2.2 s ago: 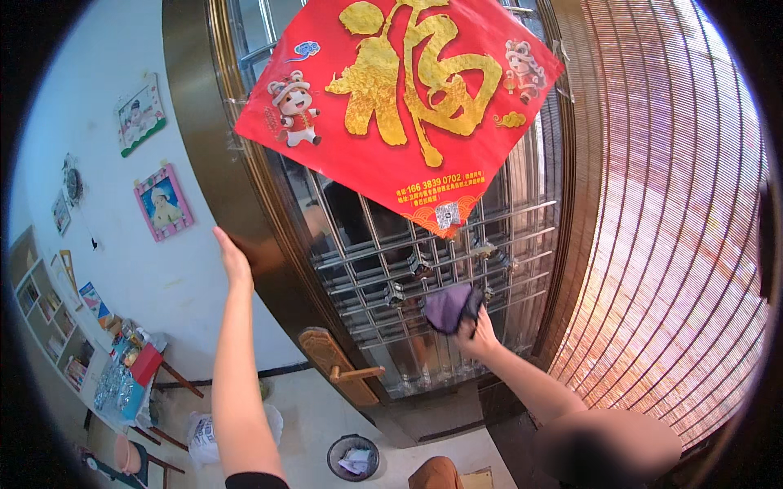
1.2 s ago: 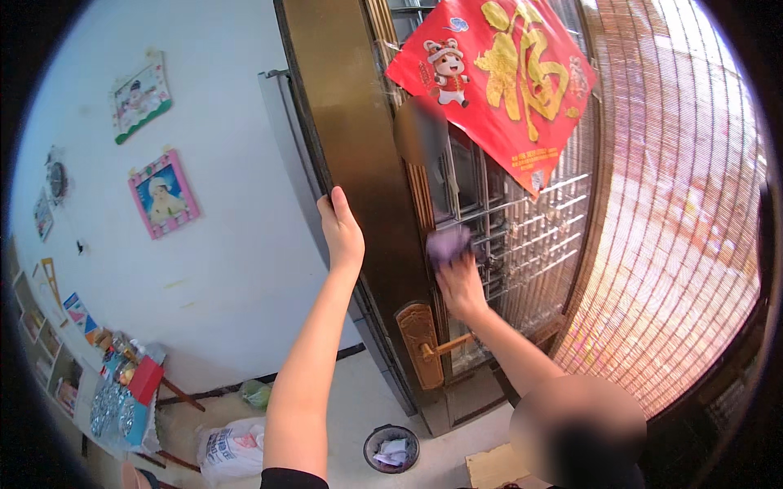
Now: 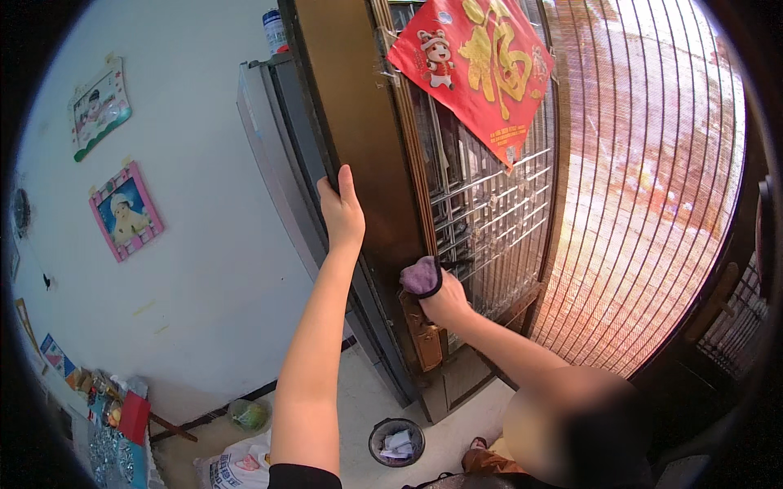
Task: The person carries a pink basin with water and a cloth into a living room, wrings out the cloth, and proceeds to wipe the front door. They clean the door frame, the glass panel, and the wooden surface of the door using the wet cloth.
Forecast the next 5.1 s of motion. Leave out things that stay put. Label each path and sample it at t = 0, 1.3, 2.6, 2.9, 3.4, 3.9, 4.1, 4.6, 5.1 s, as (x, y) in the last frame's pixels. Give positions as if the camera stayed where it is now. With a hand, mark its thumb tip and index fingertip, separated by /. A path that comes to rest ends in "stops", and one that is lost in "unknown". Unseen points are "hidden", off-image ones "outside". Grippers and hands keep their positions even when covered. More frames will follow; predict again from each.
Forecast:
purple cloth with black trim: (421, 278) (418, 237) (516, 183) (549, 121) (559, 84) (566, 111) (567, 54) (564, 219) (565, 154)
left hand: (346, 167)/(344, 181) (320, 180)/(310, 182) (297, 191)/(285, 193) (296, 187)/(280, 195) (282, 190)/(273, 197) (274, 196)/(249, 204) (279, 192)/(261, 196) (294, 182)/(276, 188) (294, 175)/(270, 184)
right hand: (425, 287)/(418, 275) (425, 245)/(417, 237) (506, 190)/(508, 173) (531, 133)/(538, 122) (542, 93)/(550, 81) (550, 111)/(558, 99) (551, 59)/(555, 48) (553, 215)/(558, 209) (549, 163)/(555, 152)

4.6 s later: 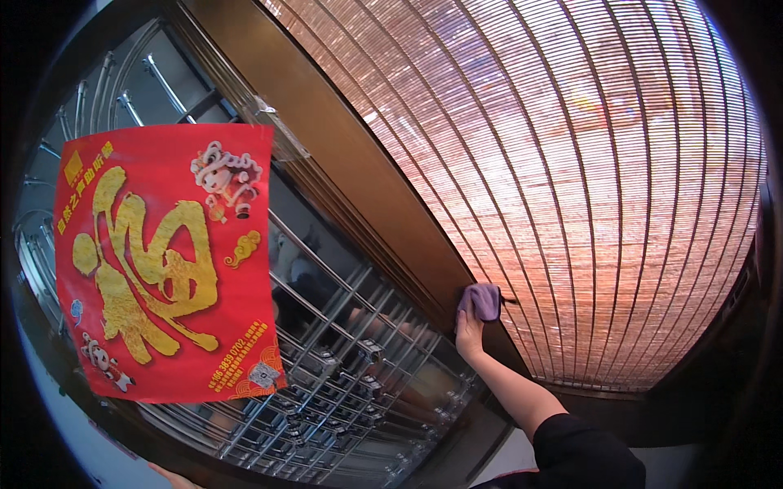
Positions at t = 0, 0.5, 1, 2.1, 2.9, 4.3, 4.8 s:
purple cloth with black trim: (481, 302) (423, 232) (513, 339) (424, 367) (374, 384) (334, 475) (242, 488)
left hand: (149, 462)/(153, 453) (145, 459)/(147, 452) (146, 459)/(151, 451) (151, 462)/(156, 452) (157, 460)/(164, 448) (159, 449)/(170, 436) (162, 452)/(174, 437)
right hand: (460, 309)/(468, 290) (398, 268)/(402, 242) (495, 334)/(504, 328) (435, 355)/(433, 344) (381, 390)/(375, 387) (351, 472)/(332, 478) outside

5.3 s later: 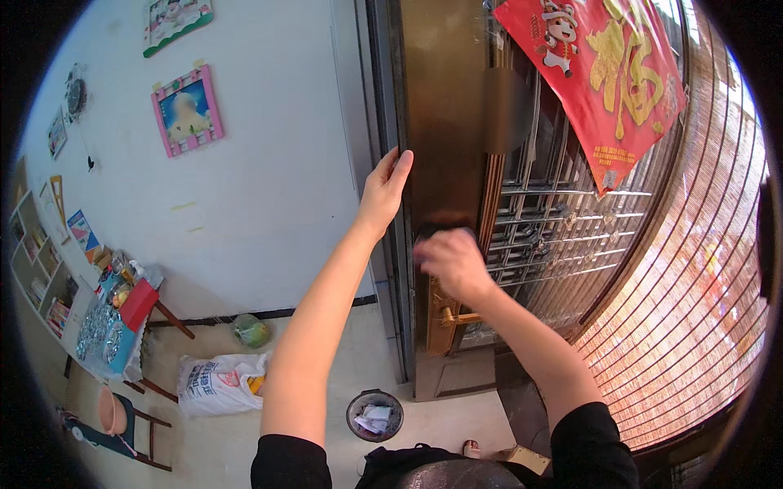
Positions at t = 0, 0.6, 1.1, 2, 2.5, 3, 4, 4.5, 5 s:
purple cloth with black trim: (431, 242) (442, 253) (433, 347) (462, 300) (470, 296) (479, 278) (515, 251) (601, 291) (623, 253)
left hand: (407, 151)/(400, 149) (411, 159)/(408, 152) (412, 156)/(408, 151) (397, 217)/(404, 216) (408, 236)/(404, 229) (404, 241)/(398, 233) (379, 244)/(362, 238) (355, 243)/(333, 247) (335, 241)/(322, 240)
right hand: (435, 272)/(430, 268) (419, 291)/(419, 287) (421, 363)/(419, 358) (475, 307)/(471, 309) (480, 303)/(474, 298) (486, 284)/(481, 279) (509, 269)/(511, 246) (597, 291)/(610, 290) (612, 258)/(631, 250)

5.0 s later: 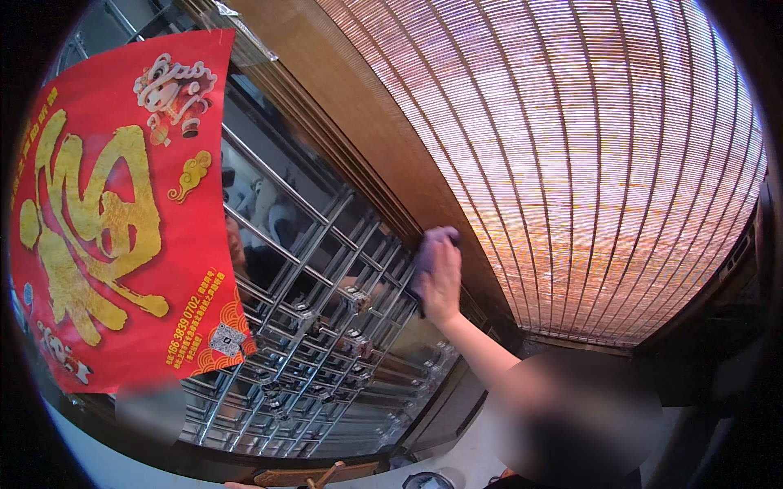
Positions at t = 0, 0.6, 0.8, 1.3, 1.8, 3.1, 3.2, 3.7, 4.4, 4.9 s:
purple cloth with black trim: (431, 254) (416, 222) (483, 264) (486, 311) (351, 426) (441, 383) (459, 364) (431, 386) (473, 314) (409, 451)
left hand: (223, 478)/(226, 471) (218, 464)/(224, 454) (218, 471)/(224, 459) (218, 482)/(219, 473) (250, 482)/(255, 462) (317, 465)/(315, 452) stops
right hand: (424, 274)/(436, 242) (412, 246)/(416, 211) (478, 277)/(486, 254) (487, 306)/(496, 297) (366, 432)/(355, 427) (436, 387)/(436, 373) (453, 367)/(452, 356) (423, 394)/(427, 382) (456, 325)/(465, 303) (408, 443)/(401, 442)

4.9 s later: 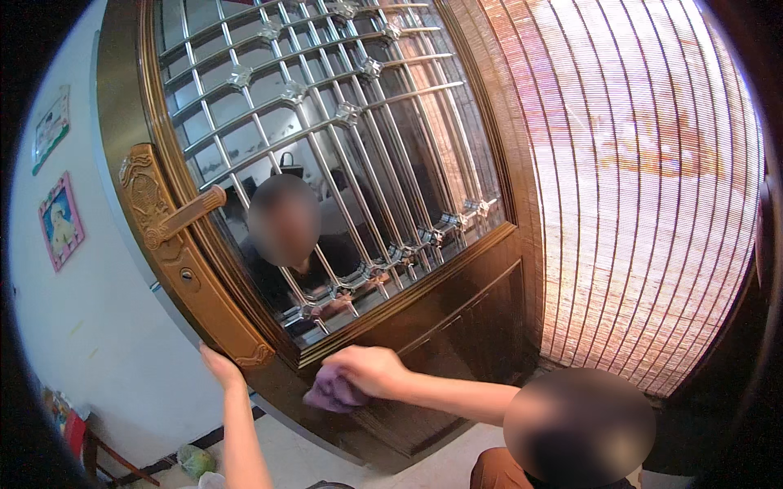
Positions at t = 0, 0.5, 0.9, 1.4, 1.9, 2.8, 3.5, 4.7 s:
purple cloth with black trim: (335, 388) (455, 229) (329, 160) (308, 364) (227, 345) (348, 442) (292, 363) (287, 384)
left hand: (199, 342)/(208, 333) (203, 345)/(207, 336) (203, 345)/(218, 339) (214, 335)/(226, 329) (209, 332)/(226, 331) (214, 329)/(229, 332) (210, 336)/(225, 337) (208, 337)/(223, 336)
right hand: (341, 371)/(330, 362) (454, 225)/(474, 196) (327, 160)/(330, 126) (319, 367)/(295, 360) (236, 359)/(217, 351) (360, 449)/(358, 449) (296, 378)/(280, 375) (295, 408)/(291, 406)

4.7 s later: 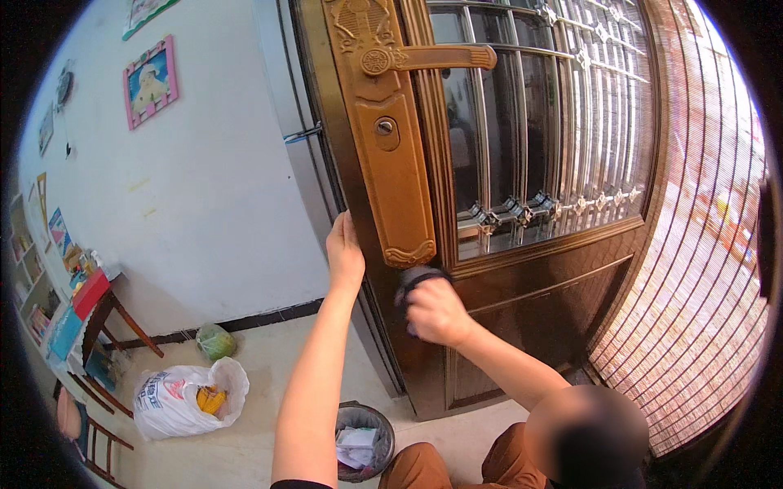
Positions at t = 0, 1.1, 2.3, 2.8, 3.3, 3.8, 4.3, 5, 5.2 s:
purple cloth with black trim: (420, 289) (441, 284) (598, 244) (602, 268) (519, 302) (448, 294) (553, 298) (613, 287) (611, 265)
left hand: (347, 212)/(359, 216) (337, 220)/(347, 212) (309, 229)/(319, 220) (308, 230)/(317, 219) (315, 230)/(324, 219) (328, 226)/(339, 218) (320, 227)/(329, 215) (309, 222)/(318, 215) (304, 222)/(312, 214)
right hand: (416, 318)/(415, 314) (443, 303)/(422, 284) (590, 251)/(599, 238) (592, 272)/(614, 262) (524, 293)/(520, 289) (436, 314)/(431, 292) (549, 299)/(561, 289) (606, 290)/(624, 285) (598, 274)/(615, 262)

